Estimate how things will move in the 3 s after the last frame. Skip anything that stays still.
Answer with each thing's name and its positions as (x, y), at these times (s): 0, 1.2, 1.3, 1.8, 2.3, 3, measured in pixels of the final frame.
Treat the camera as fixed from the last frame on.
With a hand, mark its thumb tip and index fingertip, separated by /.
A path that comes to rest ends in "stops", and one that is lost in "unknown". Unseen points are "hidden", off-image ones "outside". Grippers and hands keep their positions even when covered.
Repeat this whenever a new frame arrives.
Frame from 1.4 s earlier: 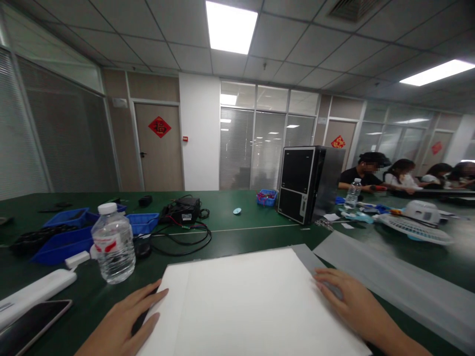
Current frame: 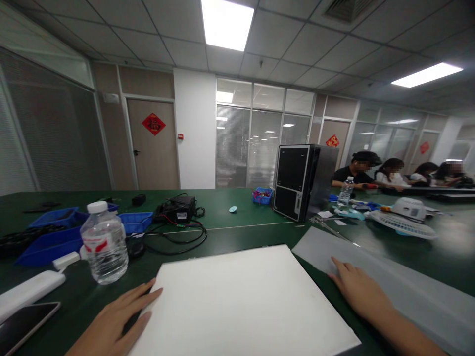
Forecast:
translucent white sheet: (382, 280) (285, 288) (283, 289) (254, 295) (244, 297) (239, 298)
right hand: (333, 274)/(332, 263) (306, 283)/(299, 278) (310, 280)/(304, 271) (307, 286)/(300, 285) (309, 290)/(302, 281) (309, 291)/(299, 281)

